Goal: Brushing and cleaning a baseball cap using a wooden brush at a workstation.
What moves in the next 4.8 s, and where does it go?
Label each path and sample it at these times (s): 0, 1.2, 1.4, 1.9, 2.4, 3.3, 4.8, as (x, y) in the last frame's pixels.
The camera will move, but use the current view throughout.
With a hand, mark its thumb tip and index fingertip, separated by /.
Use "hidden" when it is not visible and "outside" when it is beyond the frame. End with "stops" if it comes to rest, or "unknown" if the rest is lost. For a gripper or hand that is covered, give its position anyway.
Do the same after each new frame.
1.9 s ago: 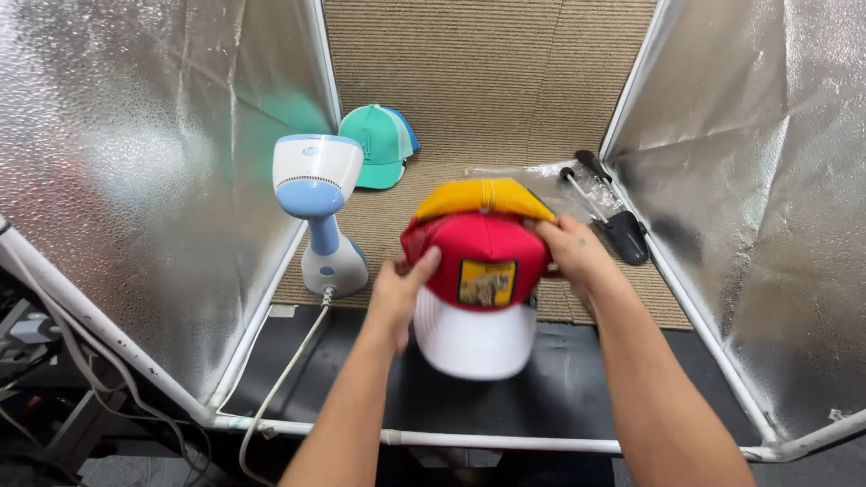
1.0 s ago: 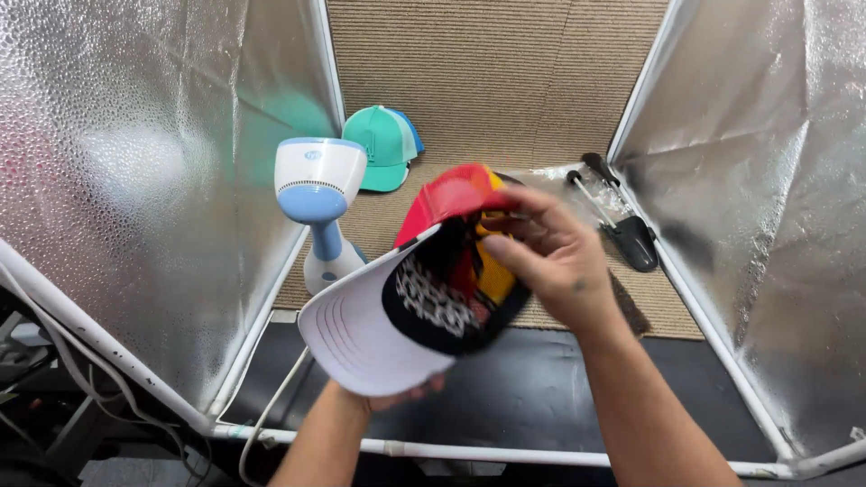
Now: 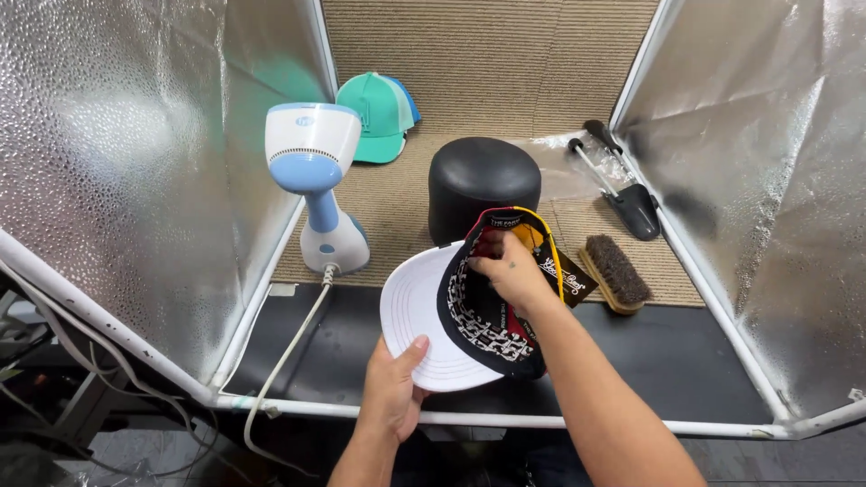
red and yellow baseball cap with white brim: (470, 303) (465, 316) (462, 320) (476, 325) (501, 308) (545, 305) (548, 300)
wooden brush with dark bristles: (614, 273) (614, 273) (613, 271) (610, 265) (533, 302) (460, 305) (457, 317)
black and white chain-patterned strip: (479, 325) (598, 197) (566, 228) (544, 224) hidden hidden hidden
left hand: (426, 337)/(413, 314) (404, 353)/(385, 334) (399, 355)/(383, 347) (412, 357)/(394, 331) (454, 338)/(441, 330) (478, 357)/(468, 338) (482, 356)/(468, 342)
right hand: (470, 260)/(481, 238) (612, 159)/(627, 129) (566, 173)/(552, 169) (592, 270)/(614, 256) (566, 348)/(552, 256) (483, 323)/(467, 281) (483, 332)/(460, 314)

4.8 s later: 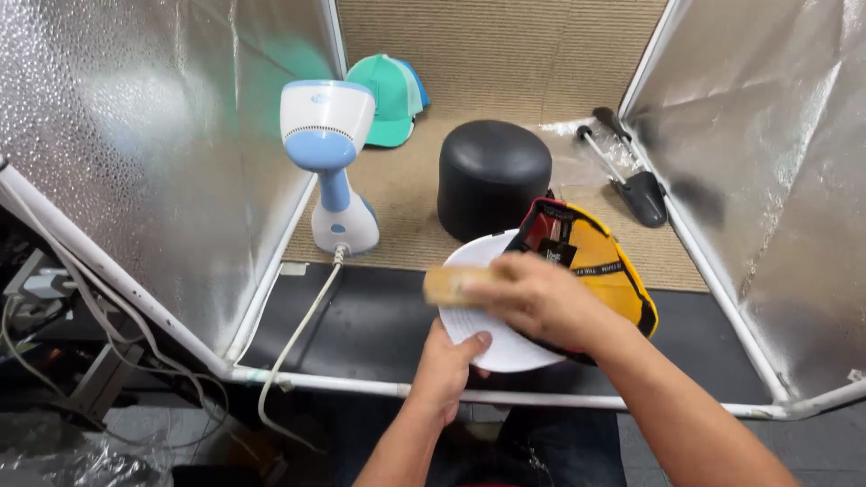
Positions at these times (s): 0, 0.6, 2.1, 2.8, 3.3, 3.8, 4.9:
red and yellow baseball cap with white brim: (552, 281) (554, 279) (540, 296) (537, 295) (554, 276) (537, 296) (556, 279)
wooden brush with dark bristles: (470, 287) (465, 291) (503, 235) (513, 227) (475, 314) (531, 228) (477, 277)
left hand: (486, 335)/(472, 322) (488, 334)/(476, 319) (488, 333)/(478, 320) (490, 332)/(483, 312) (494, 334)/(495, 305) (488, 330)/(482, 314) (487, 331)/(479, 318)
right hand: (488, 311)/(466, 293) (488, 316)/(464, 292) (509, 267)/(498, 232) (518, 256)/(509, 222) (496, 335)/(468, 313) (534, 260)/(533, 221) (499, 303)/(476, 276)

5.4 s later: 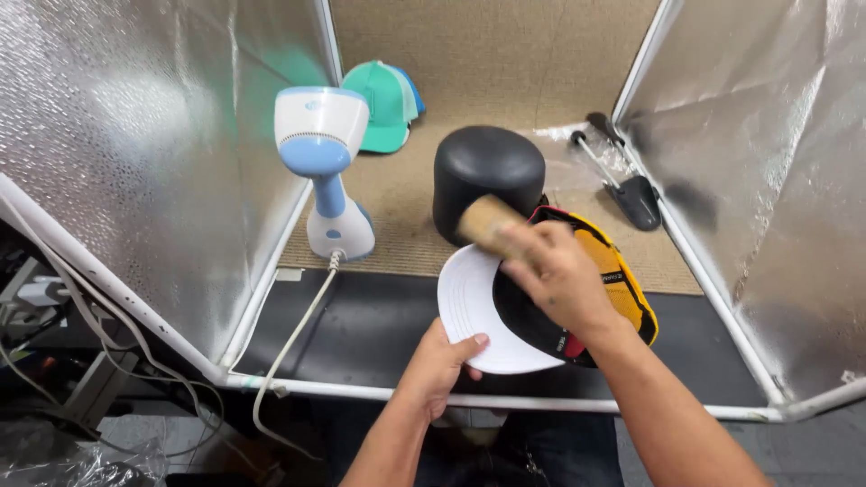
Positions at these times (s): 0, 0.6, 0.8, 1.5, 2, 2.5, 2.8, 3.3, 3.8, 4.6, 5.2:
red and yellow baseball cap with white brim: (534, 300) (552, 288) (553, 288) (550, 278) (536, 300) (519, 267) (511, 279) (506, 286) (499, 275) (472, 270) (474, 270)
wooden brush with dark bristles: (502, 233) (474, 279) (479, 256) (461, 307) (502, 235) (502, 334) (524, 312) (563, 295) (498, 345) (531, 293) (514, 305)
left hand: (486, 337)/(476, 323) (485, 341)/(475, 329) (486, 336)/(477, 326) (488, 338)/(489, 326) (492, 342)/(481, 326) (448, 321)/(433, 310) (458, 315)/(463, 317) (461, 312)/(473, 315) (453, 327)/(446, 330) (458, 313)/(449, 298) (461, 325)/(467, 337)
right hand: (510, 266)/(503, 227) (493, 307)/(473, 277) (495, 292)/(484, 257) (481, 335)/(459, 303) (510, 268)/(510, 228) (526, 363)/(502, 334) (544, 345)/(522, 315) (556, 335)/(570, 298) (508, 386)/(502, 347) (538, 328)/(536, 301) (522, 340)/(516, 321)

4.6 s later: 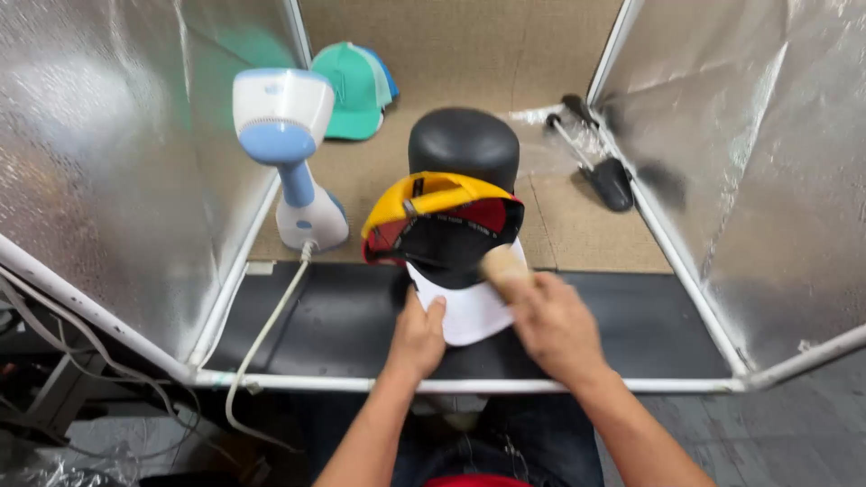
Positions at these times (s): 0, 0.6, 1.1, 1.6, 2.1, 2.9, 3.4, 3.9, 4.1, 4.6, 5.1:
red and yellow baseball cap with white brim: (449, 254) (451, 255) (459, 258) (459, 259) (475, 253) (472, 261) (476, 262) (474, 262) (482, 264) (485, 267) (474, 260)
wooden brush with dark bristles: (509, 276) (492, 288) (540, 274) (537, 275) (467, 289) (471, 273) (492, 259) (495, 261) (497, 263) (480, 259) (462, 289)
left hand: (437, 298)/(428, 283) (440, 310)/(446, 321) (453, 338)/(457, 323) (448, 342)/(454, 332) (458, 334)/(460, 332) (454, 336)/(457, 339) (444, 276)/(456, 272) (437, 250)/(447, 251) (364, 239)/(357, 242) (464, 327)/(462, 316) (447, 325)/(450, 312)
right hand: (517, 310)/(514, 284) (501, 323)/(495, 304) (531, 312)/(546, 287) (529, 308)/(547, 293) (469, 313)/(464, 289) (472, 267)/(471, 255) (497, 266)/(496, 253) (503, 267)/(499, 256) (500, 269)/(500, 253) (492, 250)/(481, 242) (465, 284)/(458, 275)

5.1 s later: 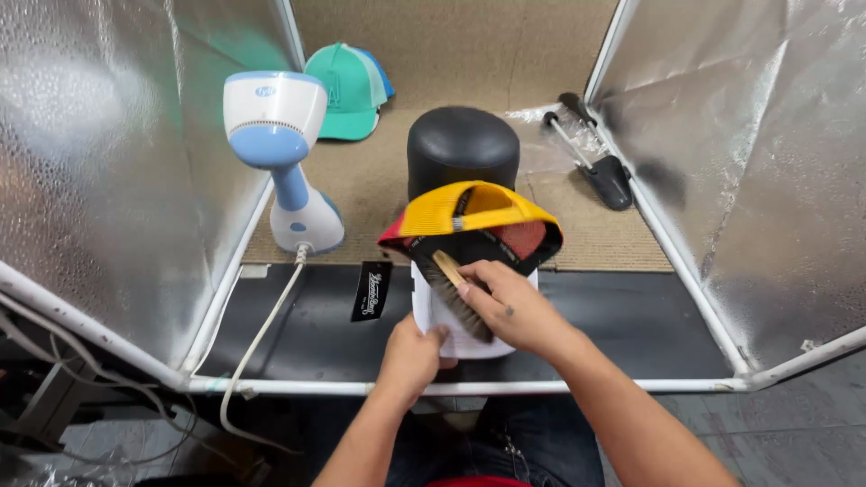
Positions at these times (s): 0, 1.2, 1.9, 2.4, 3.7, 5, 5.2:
red and yellow baseball cap with white brim: (471, 261) (470, 260) (469, 259) (485, 278) (464, 279) (447, 266) (449, 273)
wooden brush with dark bristles: (459, 291) (462, 267) (451, 295) (505, 268) (504, 258) (475, 303) (519, 282)
left hand: (444, 327)/(448, 313) (441, 324)/(440, 306) (441, 326)/(444, 310) (436, 325)/(438, 312) (389, 287)/(384, 290) (385, 298)/(374, 284) (386, 298)/(379, 285)
right hand: (462, 286)/(456, 276) (466, 269)/(467, 255) (456, 288)/(451, 289) (504, 273)/(502, 267) (507, 279)/(506, 259) (481, 338)/(475, 317) (514, 316)/(512, 289)

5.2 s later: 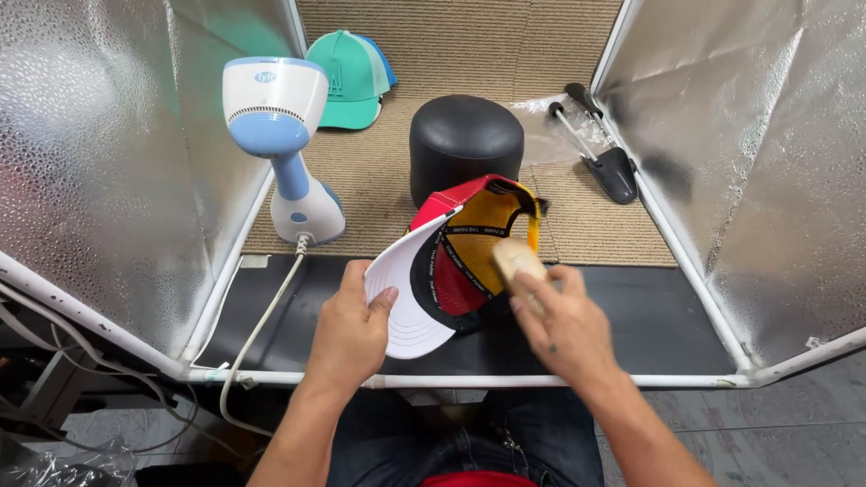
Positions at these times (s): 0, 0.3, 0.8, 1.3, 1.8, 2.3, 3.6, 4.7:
wooden brush with dark bristles: (522, 273) (528, 268) (456, 299) (517, 270) (519, 300) (474, 307) (524, 271) (496, 282)
left hand: (388, 288)/(381, 275) (387, 293)/(378, 280) (400, 291)/(396, 279) (402, 294)/(397, 278) (399, 293)/(393, 277) (406, 297)/(399, 282) (393, 290)/(389, 273) (400, 288)/(398, 272)
right hand: (517, 308)/(516, 281) (521, 297)/(523, 274) (463, 320)/(456, 303) (517, 300)/(521, 281) (528, 326)/(523, 301) (479, 323)/(472, 298) (524, 306)/(523, 282) (492, 303)/(495, 277)

